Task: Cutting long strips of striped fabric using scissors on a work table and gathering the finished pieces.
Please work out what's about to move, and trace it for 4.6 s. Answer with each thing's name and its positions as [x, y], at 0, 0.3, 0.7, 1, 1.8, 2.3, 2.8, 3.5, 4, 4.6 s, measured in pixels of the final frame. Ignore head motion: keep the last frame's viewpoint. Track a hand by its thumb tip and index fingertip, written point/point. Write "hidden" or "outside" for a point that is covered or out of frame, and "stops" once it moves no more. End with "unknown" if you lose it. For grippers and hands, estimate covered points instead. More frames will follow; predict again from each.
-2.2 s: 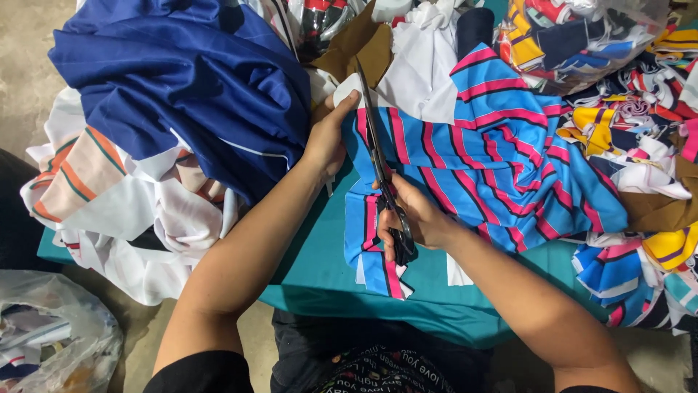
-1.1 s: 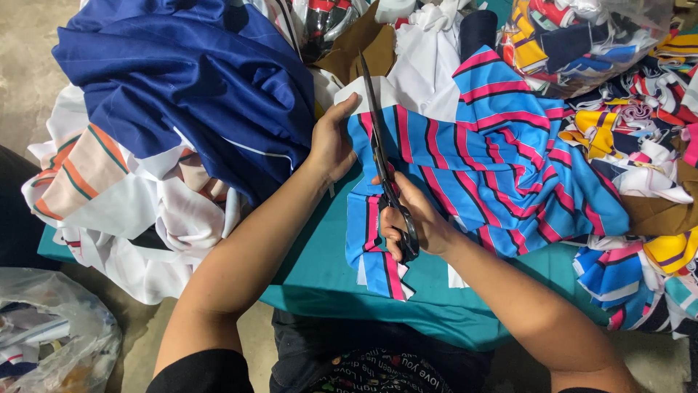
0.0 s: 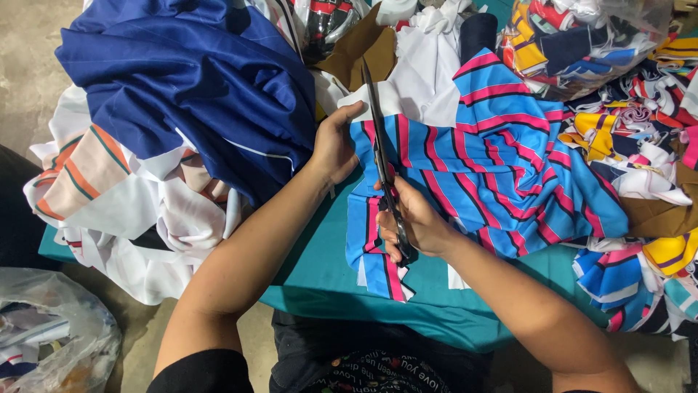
black tailor scissors: [383, 170] [384, 171] [383, 172] [382, 171] [424, 128] [410, 144] stops
long blue and pink fabric strip: [364, 190] [365, 189] [363, 190] [363, 190] [372, 196] [368, 205] [368, 209] [387, 180] [468, 170] [423, 170]
large blue and pink striped fabric: [505, 164] [506, 163] [507, 165] [509, 165] [535, 161] stops
left hand: [360, 102]/[368, 105] [362, 105]/[366, 110] [362, 108]/[368, 113] [362, 107]/[369, 112] [380, 126]/[381, 113] [391, 136]/[396, 141] [402, 134]/[395, 160] [365, 100]/[364, 131] [380, 124]/[386, 105] [391, 125]/[396, 124]
right hand: [372, 217]/[371, 188] [375, 214]/[372, 188] [372, 217]/[371, 188] [371, 215]/[368, 184] [412, 174]/[435, 128] [409, 194]/[435, 177] [389, 167]/[398, 113] [389, 197]/[391, 208] [482, 168]/[472, 176] [431, 182]/[427, 182]

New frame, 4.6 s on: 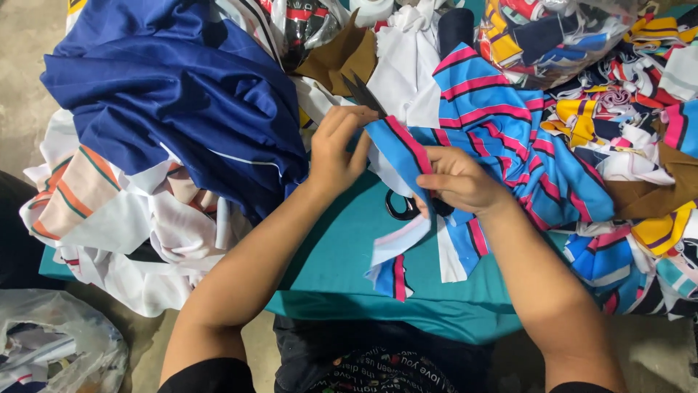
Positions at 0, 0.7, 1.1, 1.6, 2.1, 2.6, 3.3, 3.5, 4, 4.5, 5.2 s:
long blue and pink fabric strip: [406, 166] [435, 146] [417, 173] [405, 173] [402, 164] [391, 167] [383, 161] [381, 173] [389, 159] [419, 172] [421, 178]
left hand: [371, 124]/[376, 124] [396, 167]/[412, 164] [406, 173]/[420, 147] [403, 161]/[415, 143] [389, 153]/[398, 129] [365, 129]/[375, 97] [332, 104]/[345, 89] [316, 93]/[331, 81] [317, 99]/[323, 101] [371, 121]/[343, 125] [404, 158]/[409, 143]
right hand: [415, 178]/[410, 178] [441, 151]/[434, 118] [411, 166]/[399, 163] [390, 157]/[393, 150] [385, 176]/[396, 194] [376, 180]/[398, 193] [390, 189]/[401, 196] [406, 214]/[406, 216] [442, 214]/[406, 192] [420, 162]/[415, 165] [410, 172]/[416, 184]

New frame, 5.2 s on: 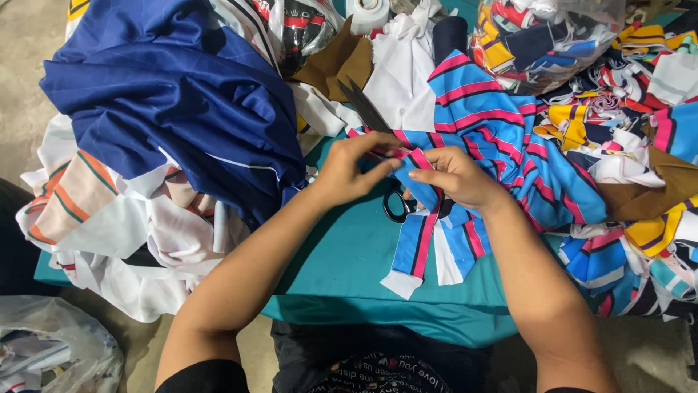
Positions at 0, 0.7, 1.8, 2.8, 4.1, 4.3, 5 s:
long blue and pink fabric strip: [417, 180] [414, 179] [409, 173] [407, 158] [404, 164] stops
left hand: [400, 161]/[405, 146] [394, 153]/[392, 149] [403, 158]/[400, 135] [387, 146]/[394, 138] [384, 151]/[381, 157] [399, 164]/[393, 159] [394, 170]/[398, 155]
right hand: [406, 174]/[412, 186] [406, 178]/[408, 184] [407, 180]/[418, 184] [416, 154]/[417, 157] [412, 157]/[411, 151] [413, 156]/[410, 149] [415, 154]/[408, 134]

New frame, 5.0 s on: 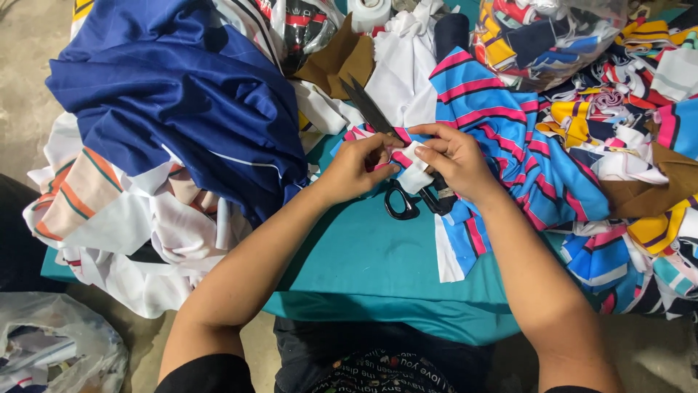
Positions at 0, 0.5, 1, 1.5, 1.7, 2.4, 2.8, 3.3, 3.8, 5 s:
long blue and pink fabric strip: [405, 165] [405, 156] [402, 158] [400, 159] [398, 159] [395, 162] [396, 164] [394, 165] [397, 162] [444, 156]
left hand: [395, 167]/[399, 152] [395, 162]/[389, 160] [388, 158]/[398, 157] [397, 154]/[399, 151] [398, 150]/[405, 147] [399, 159]/[392, 160] [404, 157]/[392, 161] [407, 166]/[410, 155] [399, 158]/[401, 147] [327, 199]/[311, 201]
right hand: [416, 151]/[409, 131] [420, 147]/[419, 134] [421, 145]/[420, 139] [411, 155]/[405, 146] [409, 157]/[404, 151] [409, 159]/[404, 150] [402, 171]/[404, 153] [404, 174]/[400, 153] [412, 158]/[410, 149] [559, 111]/[555, 102]

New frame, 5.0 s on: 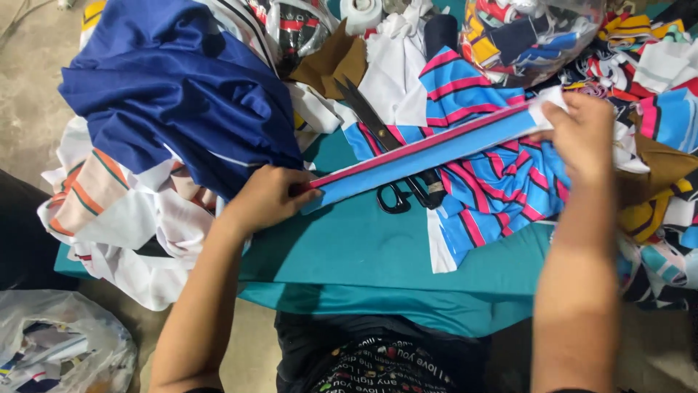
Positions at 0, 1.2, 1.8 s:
long blue and pink fabric strip: [431, 152] [431, 189] [436, 186]
left hand: [319, 194]/[305, 197] [316, 198]/[320, 192] [309, 196]/[310, 190]
right hand: [543, 107]/[539, 98] [543, 164]/[548, 160] [559, 160]/[551, 165]

